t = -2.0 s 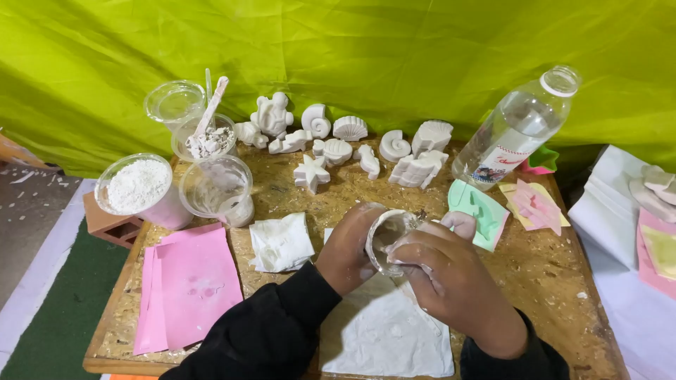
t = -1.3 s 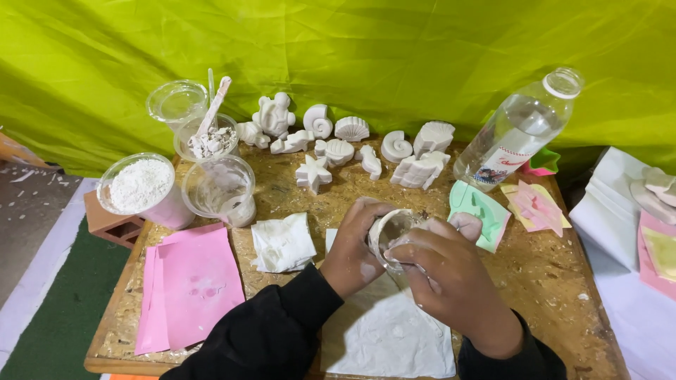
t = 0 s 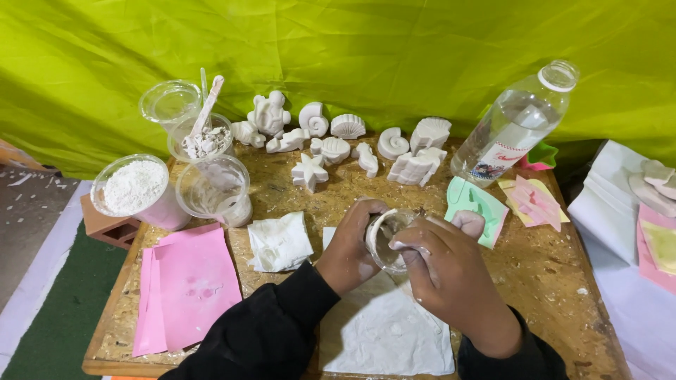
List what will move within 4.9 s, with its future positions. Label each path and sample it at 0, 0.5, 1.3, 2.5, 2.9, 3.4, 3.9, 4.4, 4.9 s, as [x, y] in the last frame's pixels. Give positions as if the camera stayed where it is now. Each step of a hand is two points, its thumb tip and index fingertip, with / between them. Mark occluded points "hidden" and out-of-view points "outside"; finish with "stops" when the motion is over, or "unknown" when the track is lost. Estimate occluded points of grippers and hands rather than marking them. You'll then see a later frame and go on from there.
plaster-coated clear plastic spoon: [412, 249] [411, 231] [399, 242] hidden [397, 239] [396, 259] [401, 246] [397, 255] [407, 234]
left hand: [398, 246]/[391, 217] [392, 237]/[386, 210] [386, 236]/[382, 195] [376, 219]/[365, 206] [383, 230]/[359, 202] [381, 231]/[372, 210] [381, 227]/[362, 209] [395, 249]/[390, 226] [392, 240]/[397, 221]
right hand: [407, 247]/[397, 244] [420, 238]/[422, 239] [413, 254]/[385, 258] [403, 255]/[378, 263] [395, 245]/[391, 240] [401, 262]/[383, 269] [398, 245]/[396, 236] [406, 268]/[395, 272] [418, 246]/[409, 249]

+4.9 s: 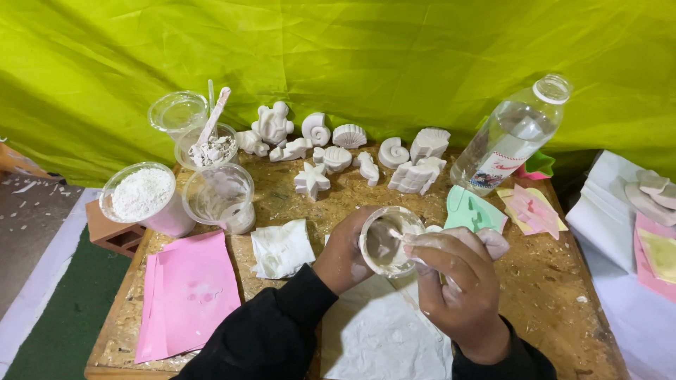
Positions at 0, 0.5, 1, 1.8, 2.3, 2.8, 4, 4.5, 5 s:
small plaster-coated plastic cup: [391, 242] [386, 251] [386, 265] [386, 260] [393, 241] [389, 249] [388, 239] [384, 246] [392, 241]
plaster-coated clear plastic spoon: [409, 240] [408, 254] [406, 267] [407, 262] [403, 257] [416, 242] [409, 240] [402, 252] [414, 261]
left hand: [394, 246]/[399, 228] [397, 268]/[402, 239] [397, 281]/[408, 246] [387, 263]/[392, 237] [382, 245]/[384, 220] [379, 250]/[378, 216] [360, 250]/[376, 213] [385, 243]/[377, 216] [378, 245]/[386, 213]
right hand: [419, 252]/[411, 254] [420, 263]/[416, 261] [420, 272]/[420, 268] [422, 278]/[404, 275] [413, 259]/[399, 259] [426, 250]/[421, 251] [420, 251]/[416, 251] [420, 264]/[404, 268] [421, 255]/[404, 255]

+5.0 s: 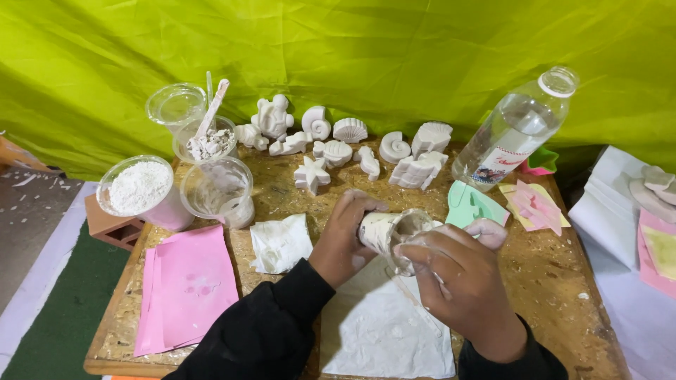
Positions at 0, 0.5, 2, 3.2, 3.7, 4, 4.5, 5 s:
small plaster-coated plastic cup: [392, 236] [394, 242] [393, 245] [388, 245] [395, 254] [394, 258] [389, 243] [384, 235]
plaster-coated clear plastic spoon: [414, 258] [431, 245] [417, 251] [399, 252] [403, 257] [403, 269] [426, 251] [411, 252]
left hand: [378, 241]/[386, 209] [372, 240]/[379, 220] [374, 244]/[387, 225] [390, 247]/[387, 223] [392, 263]/[397, 233] [391, 269]/[396, 236] [369, 242]/[385, 217] [366, 236]/[370, 207]
right hand: [421, 251]/[404, 251] [425, 246]/[423, 242] [425, 256]/[412, 257] [405, 262]/[389, 263] [415, 274]/[401, 270] [420, 283]/[405, 282] [416, 250]/[414, 242] [418, 262]/[416, 258]

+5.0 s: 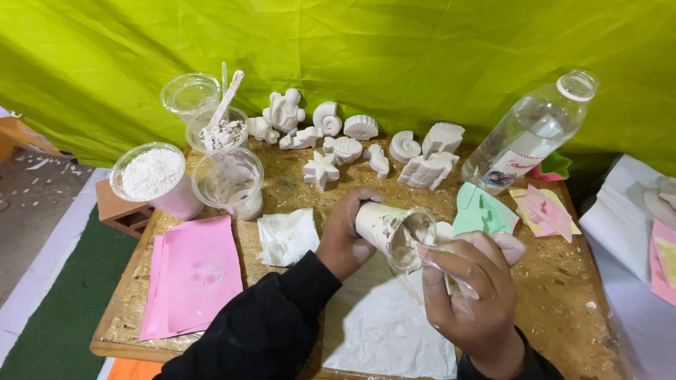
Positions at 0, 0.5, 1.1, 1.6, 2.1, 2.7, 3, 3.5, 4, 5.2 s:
small plaster-coated plastic cup: [393, 232] [395, 243] [375, 202] [374, 197] [358, 185] [384, 221] [375, 224] [375, 237] [374, 241] [372, 245]
plaster-coated clear plastic spoon: [423, 249] [406, 257] [408, 190] [404, 178] [376, 151] [410, 230] [394, 242] [399, 257] [407, 271] [397, 283]
mint green silicone mold: [485, 215] [485, 215] [485, 215] [472, 229] [402, 269] [365, 275] stops
left hand: [374, 233]/[380, 203] [398, 248]/[396, 215] [398, 237]/[392, 220] [389, 233]/[388, 189] [333, 209]/[363, 165] [358, 195]/[371, 194] [354, 192]/[363, 191] [356, 193]/[367, 198] [361, 197]/[369, 203] [361, 200]/[373, 200]
right hand: [429, 260]/[427, 256] [421, 273]/[398, 272] [516, 196]/[505, 186] [501, 219]/[500, 200] [418, 247]/[403, 238] [418, 249]/[417, 222] [393, 245]/[382, 240] [399, 255]/[384, 259] [414, 289]/[402, 282] [415, 301]/[399, 293]

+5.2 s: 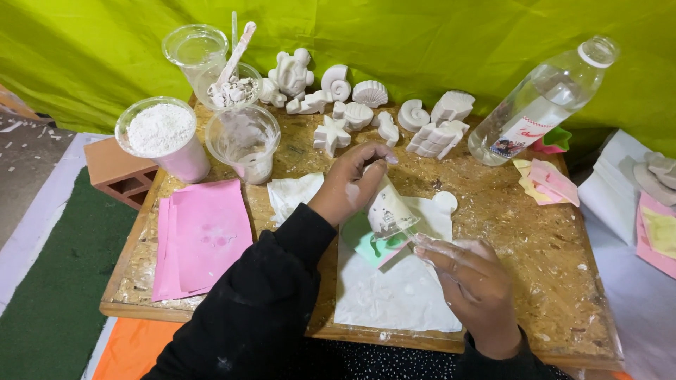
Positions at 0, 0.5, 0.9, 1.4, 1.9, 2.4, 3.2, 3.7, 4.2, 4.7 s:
plaster-coated clear plastic spoon: [417, 243] [423, 248] [420, 244] [424, 252] [421, 246] [411, 246] [427, 250] [432, 259] [433, 253] [436, 259]
right hand: [434, 260]/[420, 252] [443, 268]/[431, 262] [434, 266]/[425, 254] [452, 279]/[439, 272] [433, 270]/[422, 258] [414, 252]/[408, 245] [441, 267]/[439, 262] [462, 286]/[454, 278] [453, 274]/[447, 266] [470, 284]/[460, 277]

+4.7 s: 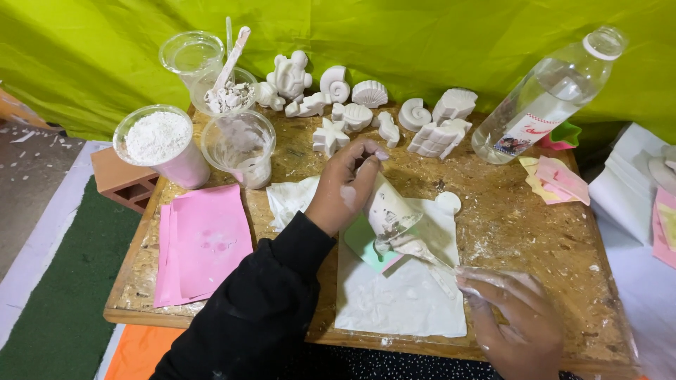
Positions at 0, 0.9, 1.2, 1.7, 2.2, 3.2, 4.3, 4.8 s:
small plaster-coated plastic cup: [390, 209] [378, 203] [381, 207] [378, 201] [377, 199] [368, 189] stops
plaster-coated clear plastic spoon: [437, 262] [398, 232] [414, 232] [419, 249] [431, 251] [423, 219] stops
left hand: [373, 158]/[382, 162] [362, 160]/[369, 156] [360, 152]/[367, 155] [357, 151]/[360, 155] [344, 150]/[351, 155] [336, 144]/[333, 142] stops
right hand: [473, 288]/[461, 280] [404, 245]/[395, 237] [430, 250]/[417, 246] [456, 272]/[437, 268] [475, 277]/[456, 274] [448, 224]/[454, 216] [446, 231]/[447, 220] [443, 232]/[436, 217]

